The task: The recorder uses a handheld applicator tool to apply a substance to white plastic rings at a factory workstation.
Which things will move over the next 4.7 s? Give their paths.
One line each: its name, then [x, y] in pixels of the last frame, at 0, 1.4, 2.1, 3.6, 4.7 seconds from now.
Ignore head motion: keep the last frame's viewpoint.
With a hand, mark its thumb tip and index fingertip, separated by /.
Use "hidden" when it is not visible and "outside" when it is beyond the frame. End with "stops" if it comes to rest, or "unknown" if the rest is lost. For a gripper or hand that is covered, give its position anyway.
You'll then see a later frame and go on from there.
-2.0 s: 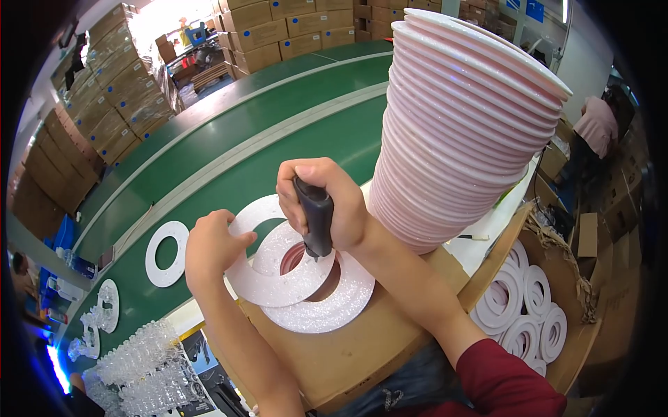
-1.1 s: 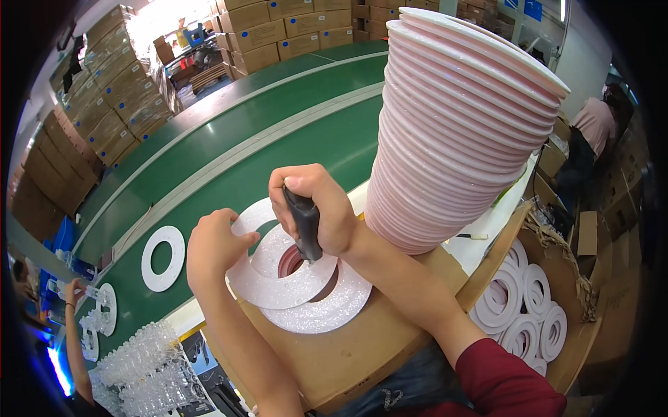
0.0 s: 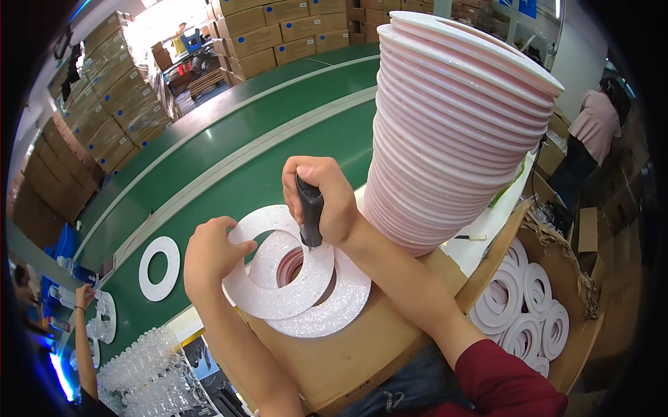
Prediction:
black glue applicator bottle: [310, 210] [329, 192] [322, 192] [321, 198] [315, 201]
white plastic ring: [277, 262] [274, 263] [273, 263] [287, 275] [289, 276]
left hand: [252, 249]/[234, 231] [248, 252]/[232, 233] [247, 252]/[230, 233] [269, 256]/[256, 227] [256, 269]/[239, 249]
right hand: [301, 165]/[296, 197] [324, 145]/[311, 175] [318, 145]/[305, 174] [320, 153]/[307, 178] [317, 158]/[303, 187]

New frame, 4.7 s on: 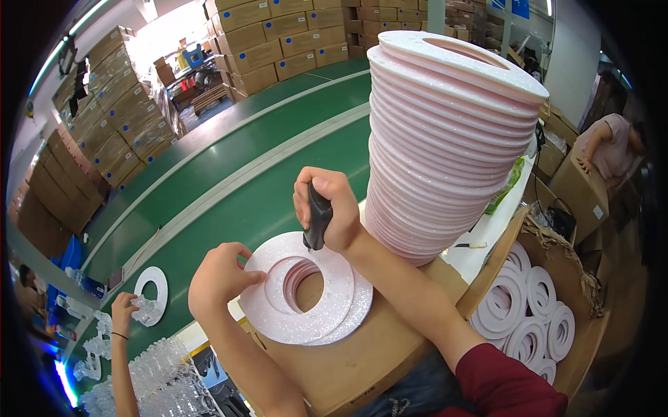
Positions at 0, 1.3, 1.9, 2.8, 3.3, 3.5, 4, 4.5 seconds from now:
black glue applicator bottle: [317, 216] [322, 210] [324, 212] [352, 198] [329, 209] [323, 209] [320, 210] [315, 216]
white plastic ring: [295, 287] [295, 286] [292, 287] [283, 280] [208, 238] [216, 236] [209, 244] [209, 244]
left hand: [263, 280]/[247, 262] [261, 281]/[245, 260] [258, 279]/[242, 262] [250, 267]/[235, 253] [194, 245]/[179, 247] [223, 235]/[206, 235] [284, 283]/[254, 271] [283, 285]/[255, 279]
right hand: [317, 176]/[306, 203] [320, 175]/[309, 193] [319, 173]/[310, 199] [365, 160]/[342, 174] [336, 166]/[314, 189] [325, 167]/[308, 190] [314, 175]/[305, 197] [310, 183]/[305, 202]

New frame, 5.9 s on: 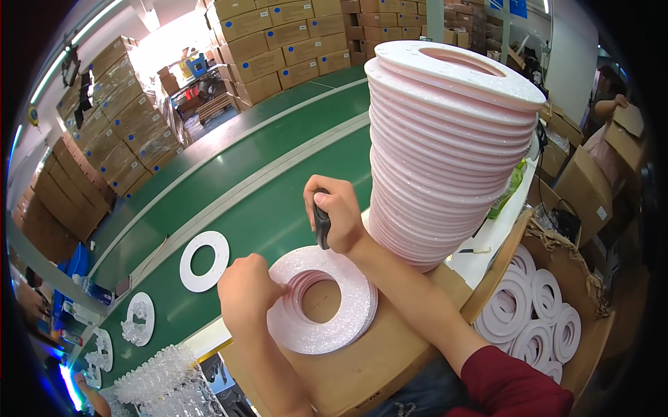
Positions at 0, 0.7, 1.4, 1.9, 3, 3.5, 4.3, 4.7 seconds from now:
black glue applicator bottle: [323, 221] [322, 225] [318, 231] [318, 231] [325, 222] [310, 211] [344, 212] [334, 224]
left hand: [284, 292]/[261, 287] [289, 284]/[273, 258] [285, 294]/[258, 273] [285, 295]/[261, 277] [276, 289]/[258, 265] [266, 285]/[248, 272] [286, 279]/[273, 257] [294, 282]/[282, 262]
right hand: [318, 196]/[311, 207] [316, 191]/[307, 212] [310, 201]/[306, 220] [309, 199]/[305, 218] [317, 191]/[312, 210] [297, 190]/[294, 197] [338, 164]/[318, 192] [331, 177]/[317, 204]

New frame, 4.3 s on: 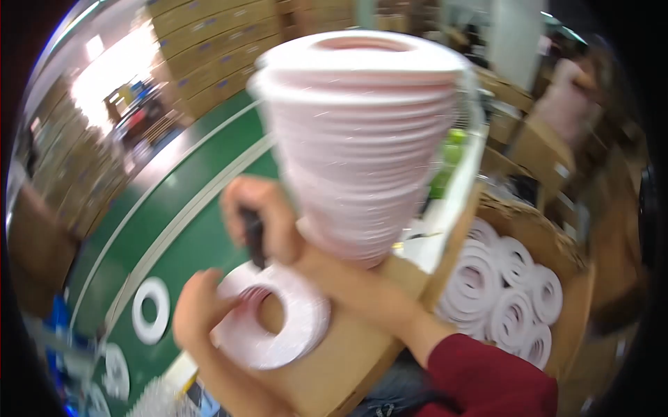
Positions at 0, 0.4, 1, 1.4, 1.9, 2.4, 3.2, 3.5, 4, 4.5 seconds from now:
black glue applicator bottle: [253, 235] [246, 248] [240, 259] [240, 252] [240, 252] [237, 253] [245, 246] stops
left hand: [230, 304]/[214, 285] [237, 307]/[222, 289] [235, 306]/[220, 286] [236, 304]/[221, 284] [239, 304]/[225, 282] [239, 304]/[223, 285] [233, 305]/[215, 286] [233, 308]/[213, 290] [232, 310]/[213, 293] [230, 316]/[207, 313]
right hand: [235, 189]/[226, 220] [231, 203]/[227, 231] [219, 224]/[223, 249] [219, 214]/[220, 242] [227, 199]/[224, 240] [222, 206]/[222, 243] [224, 210]/[230, 237] [223, 209]/[227, 237] [230, 206]/[232, 233] [229, 212]/[233, 234]

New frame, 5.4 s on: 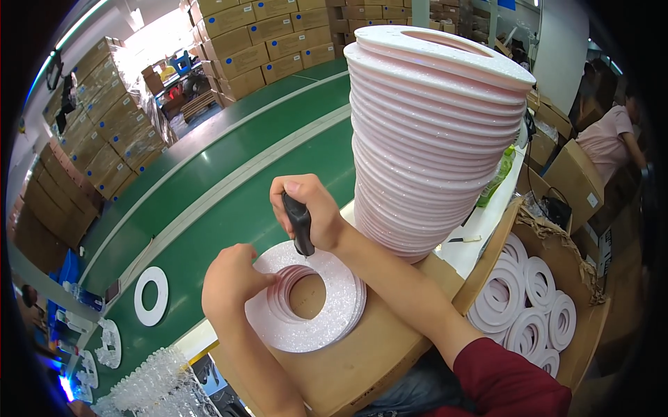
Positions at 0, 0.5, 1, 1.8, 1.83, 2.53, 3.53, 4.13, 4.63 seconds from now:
black glue applicator bottle: [299, 223] [301, 217] [302, 214] [307, 209] [307, 209] [307, 209] [303, 214] [318, 209] [338, 212]
white plastic ring: [300, 294] [300, 293] [299, 294] [303, 294] [303, 294] [306, 293] [305, 292] [314, 287] [314, 282]
right hand: [288, 181]/[282, 212] [293, 173]/[283, 204] [294, 179]/[291, 202] [302, 167]/[292, 195] [301, 169]/[292, 196] [300, 169]/[292, 195] [297, 170]/[286, 198] [322, 155]/[305, 182] [352, 149]/[331, 181]

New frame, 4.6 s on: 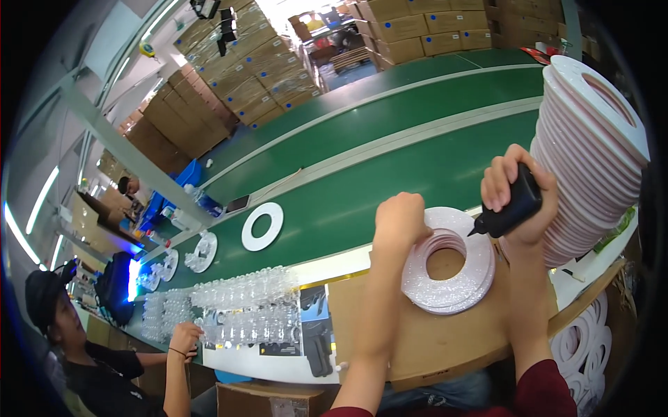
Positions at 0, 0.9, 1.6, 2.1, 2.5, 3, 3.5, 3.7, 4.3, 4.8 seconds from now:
black glue applicator bottle: [511, 203] [520, 211] [519, 209] [447, 257] [425, 256] [443, 264] [443, 264] [443, 264] [461, 256] [455, 257]
white plastic ring: [447, 256] [322, 249] [344, 281] [352, 283] stops
left hand: [423, 232]/[412, 220] [304, 235]/[292, 219] [332, 266]/[320, 256] [387, 308]/[366, 300] [433, 386]/[426, 378] [447, 397]/[445, 390] [445, 398]/[444, 389] [448, 399]/[446, 392] [453, 286]/[436, 281] [454, 262]/[442, 255]
right hand: [536, 158]/[514, 177] [543, 162]/[516, 181] [540, 159]/[515, 180] [435, 255]/[442, 241] [423, 257]/[403, 242] [439, 271]/[404, 258] [434, 235]/[417, 225] [457, 241]/[440, 228] [472, 222]/[468, 210] [461, 235]/[455, 227]

